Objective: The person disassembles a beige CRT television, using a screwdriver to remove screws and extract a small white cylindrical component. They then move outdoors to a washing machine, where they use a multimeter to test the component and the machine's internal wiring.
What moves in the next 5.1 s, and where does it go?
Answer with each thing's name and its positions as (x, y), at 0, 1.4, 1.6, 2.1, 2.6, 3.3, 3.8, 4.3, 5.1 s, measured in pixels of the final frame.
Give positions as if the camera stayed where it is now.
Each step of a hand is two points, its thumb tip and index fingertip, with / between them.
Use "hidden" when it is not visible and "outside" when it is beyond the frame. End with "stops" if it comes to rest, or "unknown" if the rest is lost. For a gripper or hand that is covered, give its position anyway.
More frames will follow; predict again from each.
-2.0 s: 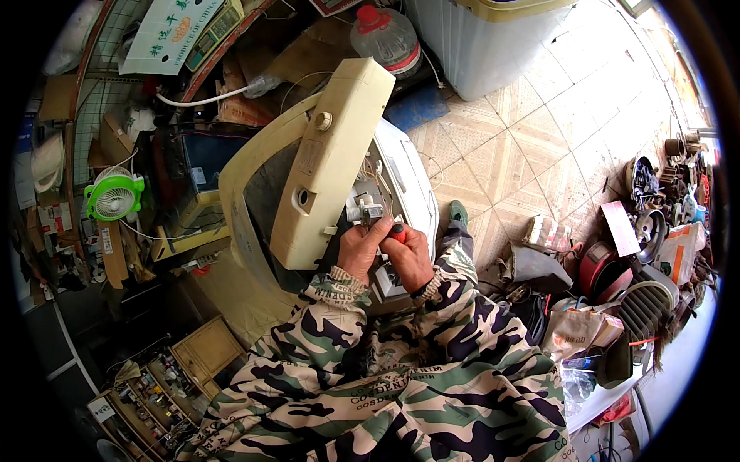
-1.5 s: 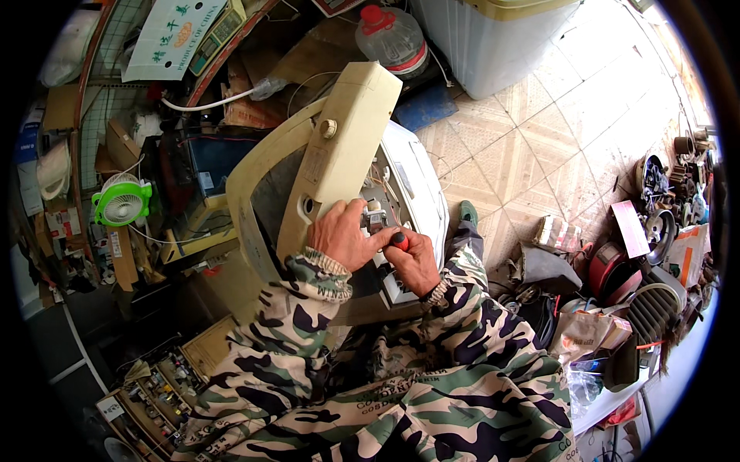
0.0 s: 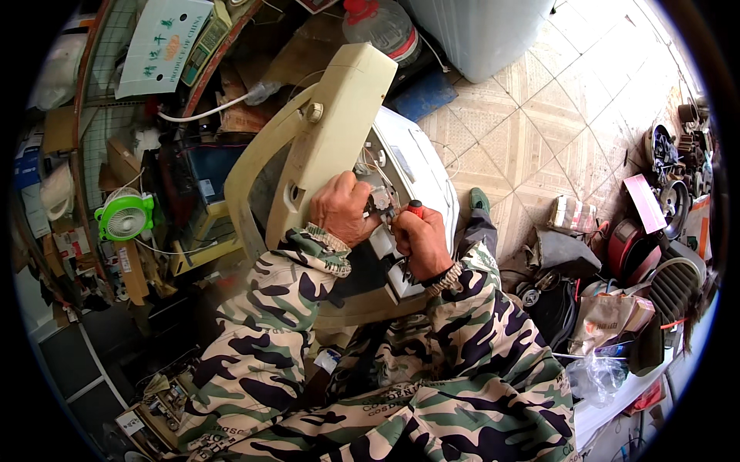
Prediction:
small white inlet valve: (379, 200) (391, 185) (394, 183) (390, 184) (397, 181) (413, 182) (412, 177) (417, 178) (414, 168)
red and black screwdriver: (414, 209) (420, 202) (424, 200) (423, 202) (422, 200) (430, 192) (435, 180) (436, 180) (465, 235)
left hand: (380, 204)/(365, 192) (400, 190)/(376, 181) (399, 188)/(376, 178) (398, 189)/(374, 177) (404, 192)/(385, 170) (416, 193)/(395, 175) (417, 186)/(396, 172) stops
right hand: (398, 219)/(398, 224) (401, 201)/(401, 208) (404, 206)/(402, 207) (402, 206)/(399, 206) (414, 200)/(424, 190) (424, 192)/(438, 194) (423, 185)/(439, 191) (426, 185)/(441, 191) (456, 228)/(464, 233)

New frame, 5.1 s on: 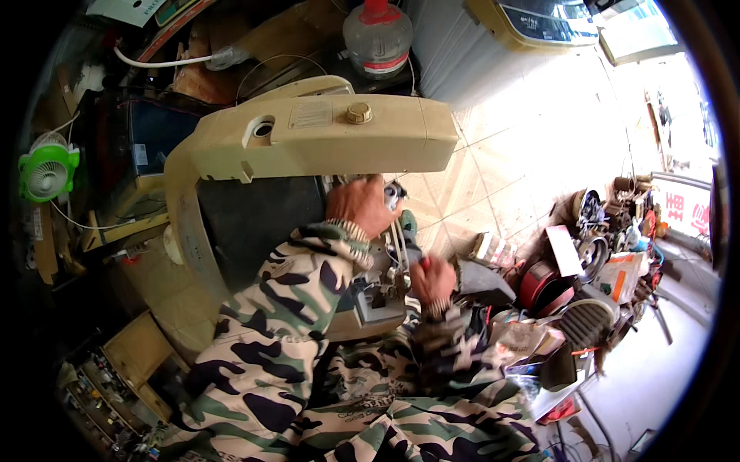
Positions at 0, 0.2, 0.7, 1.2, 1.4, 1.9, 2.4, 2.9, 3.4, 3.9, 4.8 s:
small white inlet valve: (393, 193) (391, 204) (378, 244) (385, 234) (396, 230) (406, 221) (408, 216) (404, 220) (397, 224) (400, 223) (385, 240)
red and black screwdriver: (424, 263) (440, 263) (398, 249) (421, 229) (422, 225) (423, 213) (423, 209) (419, 214) (412, 209) (409, 207) (400, 219)
small metal screw: hidden hidden hidden hidden (319, 268) hidden hidden hidden (262, 266) stops
left hand: (395, 209)/(374, 195) (396, 215)/(379, 197) (368, 255)/(376, 226) (332, 256)/(338, 247) (322, 278)/(329, 254) (321, 317)/(324, 301) (296, 289)/(300, 281) (298, 257)/(295, 252) (366, 252)/(370, 244) (379, 220)/(387, 215) (389, 229)/(379, 230)
right hand: (418, 255)/(422, 261) (430, 253)/(430, 254) (377, 255)/(387, 244) (400, 233)/(396, 230) (404, 231)/(398, 226) (411, 225)/(406, 223) (413, 218)/(412, 220) (407, 230)/(407, 226) (400, 235)/(400, 227) (405, 240)/(396, 223) (396, 246)/(395, 222)

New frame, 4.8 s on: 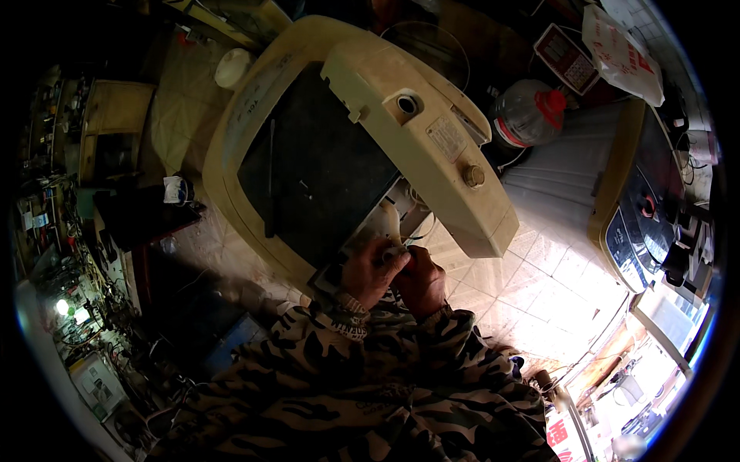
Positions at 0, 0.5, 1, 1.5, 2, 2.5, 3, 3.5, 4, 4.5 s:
small white inlet valve: (390, 254) (376, 255) (380, 255) (365, 248) (356, 230) (361, 235) (367, 239) (372, 244) (380, 239) (371, 238)
red-handled pliers: (647, 204) (647, 204) (647, 204) (647, 204) (647, 204) (647, 204) (644, 207) (649, 232) (437, 304) (399, 257)
left hand: (402, 253)/(393, 243) (356, 234)/(366, 234) (363, 231)/(368, 234) (351, 230)/(351, 224) (357, 208)/(358, 207) (349, 209)/(347, 211) (371, 242)/(367, 239) (387, 256)/(369, 241) (385, 258)/(370, 237) (372, 257)/(371, 245)
right hand: (391, 265)/(407, 250) (420, 260)/(408, 264) (465, 409)/(456, 397) (433, 382)/(435, 371) (403, 389)/(407, 385) (531, 323)/(534, 319) (639, 200)/(634, 205) (656, 228)/(648, 225) (454, 295)/(456, 300) (408, 267)/(415, 266)

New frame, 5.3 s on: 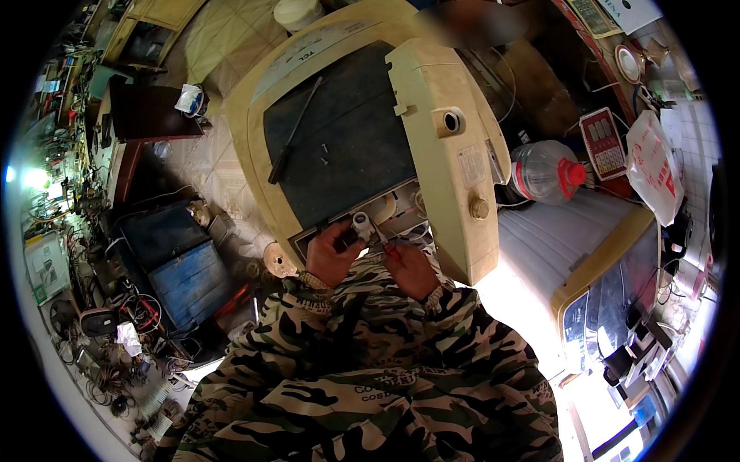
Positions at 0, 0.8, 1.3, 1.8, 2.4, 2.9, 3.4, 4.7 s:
red-handled pliers: (386, 243) (390, 249) (392, 242) (395, 243) (392, 246) (388, 253) (400, 247) (390, 250)
left hand: (362, 245)/(353, 224) (359, 247)/(349, 220) (355, 233)/(359, 229) (352, 227)/(361, 229) (361, 246)/(354, 232) (359, 251)/(351, 231) (354, 231)/(360, 233) (357, 256)/(355, 226)

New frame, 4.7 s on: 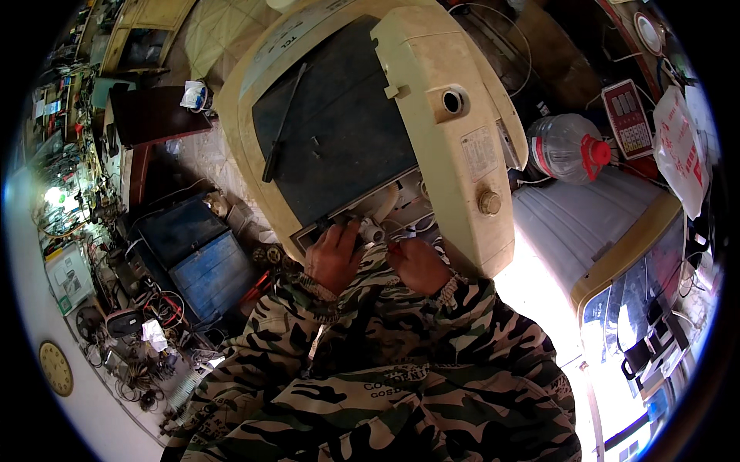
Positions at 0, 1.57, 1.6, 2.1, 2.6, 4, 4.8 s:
small white inlet valve: (370, 232) (365, 230) (366, 230) (365, 227) (363, 227) (356, 224) hidden
left hand: (362, 250)/(357, 220) (366, 247)/(354, 221) (366, 247)/(354, 221) (365, 244)/(355, 219) (365, 246)/(356, 223) (362, 244)/(358, 227) (351, 247)/(341, 231)

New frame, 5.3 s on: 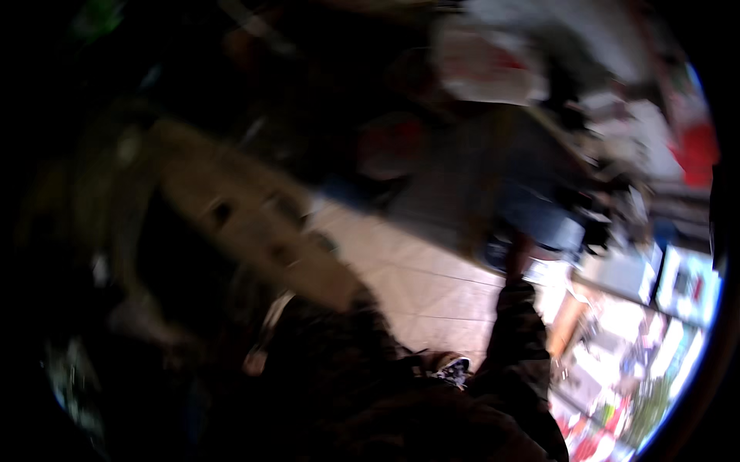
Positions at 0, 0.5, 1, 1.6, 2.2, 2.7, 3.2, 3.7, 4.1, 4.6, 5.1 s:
small white inlet valve: hidden (245, 314) (250, 309) (279, 291) (284, 303) (284, 307) (285, 308) (284, 314) stops
left hand: (249, 326)/(240, 311) (254, 329)/(240, 312) (262, 333)/(245, 314) (272, 303)/(273, 285) (284, 301)/(284, 293) (282, 305)/(279, 298) (281, 305)/(279, 297) (281, 310)/(278, 300) (278, 310)/(279, 302) (280, 306)/(281, 301) (280, 304)/(279, 301)
right hand: (519, 243)/(521, 235) (308, 314)/(294, 293) (261, 310)/(251, 292) (278, 307)/(284, 294) (282, 314)/(292, 319) (281, 322)/(284, 310) (282, 325)/(288, 319) (288, 313)/(295, 311) (291, 314)/(299, 309) (286, 326)/(294, 327) (295, 320)/(300, 319)

